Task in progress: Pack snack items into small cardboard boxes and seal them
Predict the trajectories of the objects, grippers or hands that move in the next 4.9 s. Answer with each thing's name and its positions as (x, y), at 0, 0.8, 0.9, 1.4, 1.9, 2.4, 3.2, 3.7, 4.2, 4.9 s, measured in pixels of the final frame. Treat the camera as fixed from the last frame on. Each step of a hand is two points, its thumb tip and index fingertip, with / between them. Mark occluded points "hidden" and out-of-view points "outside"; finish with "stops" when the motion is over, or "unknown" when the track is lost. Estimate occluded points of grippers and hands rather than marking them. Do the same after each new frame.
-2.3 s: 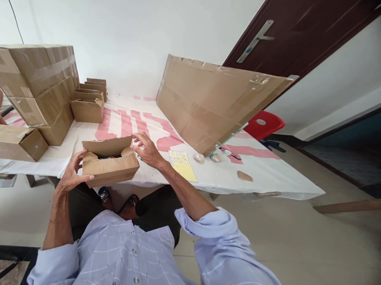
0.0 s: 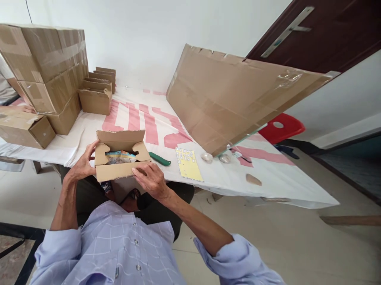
small cardboard box: (121, 159) (120, 157) (120, 156) (122, 157) (124, 157) (122, 157) (120, 131) stops
colorful snack packet: (121, 158) (121, 158) (121, 158) (121, 158) (121, 156) (120, 144) (132, 136) (127, 130) (124, 138) (125, 134)
left hand: (105, 171)/(101, 140) (108, 170)/(100, 140) (108, 170)/(100, 141) (109, 171)/(102, 144) (108, 174)/(105, 144) (109, 167)/(101, 137) (110, 147)/(103, 132) (110, 134)/(108, 132) (112, 135)/(110, 139) (108, 131)/(109, 136)
right hand: (136, 175)/(128, 172) (131, 156)/(129, 161) (130, 157)/(130, 162) (140, 149)/(139, 152) (134, 159)/(132, 154) (137, 133)/(136, 137) (147, 124)/(158, 132) (151, 132)/(143, 129) (136, 138)/(136, 143) (143, 134)/(139, 139)

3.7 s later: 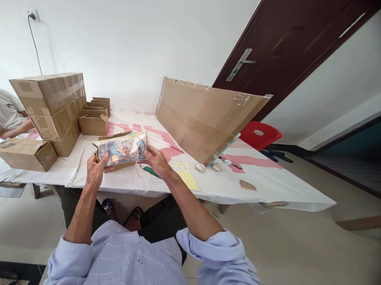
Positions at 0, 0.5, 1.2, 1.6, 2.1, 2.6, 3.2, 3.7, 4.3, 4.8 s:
small cardboard box: (116, 154) (116, 154) (116, 154) (116, 154) (116, 154) (116, 154) (123, 146) stops
colorful snack packet: (122, 149) (121, 155) (122, 152) (124, 140) (125, 144) (85, 158) (83, 141) (97, 129) (97, 130) (112, 121)
left hand: (109, 152)/(108, 151) (111, 154)/(110, 158) (107, 150)/(108, 155) (104, 139)/(107, 143) (111, 144)/(110, 148) (75, 163)/(72, 163) (80, 144)/(74, 145) (94, 129)/(88, 131) (102, 139)/(100, 139) (108, 135)/(107, 133)
right hand: (144, 149)/(137, 147) (133, 155)/(133, 160) (138, 151)/(136, 155) (148, 140)/(141, 145) (147, 143)/(143, 148) (137, 152)/(142, 141) (130, 161)/(130, 149) (127, 163)/(127, 149) (127, 164)/(130, 147) (125, 164)/(133, 145)

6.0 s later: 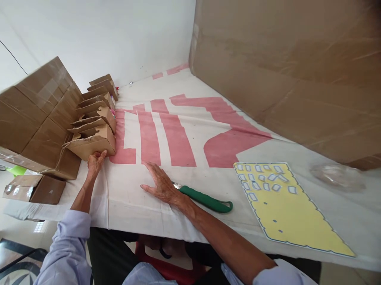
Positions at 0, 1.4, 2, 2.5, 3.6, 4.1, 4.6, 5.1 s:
green utility knife: (204, 199) (204, 199) (188, 195) (187, 198) stops
small cardboard box: (34, 189) (34, 189) (34, 189) (34, 189) (34, 189) (34, 189) (41, 193) (44, 191)
left hand: (105, 151)/(103, 158) (108, 144)/(106, 148) (119, 196)/(119, 188) (103, 214)/(100, 201) (72, 222)/(71, 215) (35, 206)/(26, 201) (39, 206)/(34, 204) (41, 191)/(40, 189)
right hand: (142, 184)/(140, 162) (142, 184)/(135, 169) (190, 194)/(187, 187) (190, 194)/(190, 188) (190, 193)/(190, 189) stops

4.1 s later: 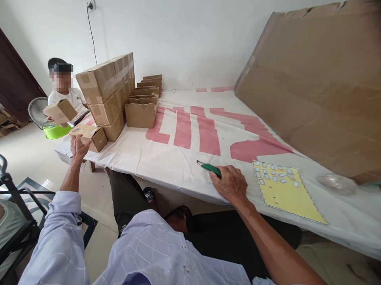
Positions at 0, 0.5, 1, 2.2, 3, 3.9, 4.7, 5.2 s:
green utility knife: (211, 169) (211, 169) (211, 169) (211, 166) (212, 166) (218, 169) (223, 178) (217, 171)
small cardboard box: (90, 138) (89, 138) (90, 138) (161, 154) (167, 160) (174, 163) (182, 161) (178, 154)
left hand: (90, 141)/(83, 136) (92, 141)/(88, 140) (95, 133)/(92, 133) (161, 135)/(158, 136) (147, 154)/(144, 146) (153, 172)/(151, 154) (162, 181)/(150, 148) (168, 175)/(152, 147)

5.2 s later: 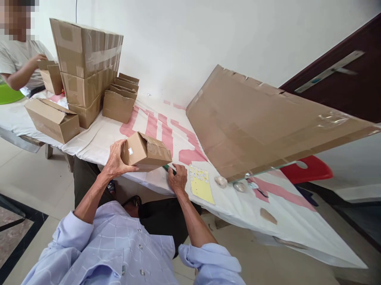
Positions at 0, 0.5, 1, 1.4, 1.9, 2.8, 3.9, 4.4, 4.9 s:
left hand: (138, 170)/(128, 141) (148, 170)/(138, 139) (152, 170)/(142, 140) stops
right hand: (170, 167)/(169, 164) (148, 150)/(142, 148) (147, 149)/(143, 151) (147, 151)/(143, 152) (147, 149)/(142, 149) (146, 145)/(141, 147) (145, 147)/(140, 148) (147, 147)/(143, 149) (146, 148)/(145, 152)

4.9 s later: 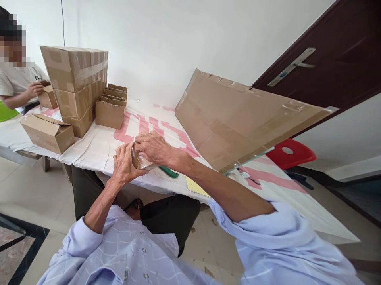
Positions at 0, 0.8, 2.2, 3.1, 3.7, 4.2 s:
small cardboard box: (142, 157) (140, 158) (141, 158) (135, 151) stops
right hand: (138, 151)/(138, 155) (135, 151)/(135, 154) (134, 153)/(133, 157) (199, 169)/(200, 168) (196, 170)/(192, 169) (194, 169)/(189, 170)

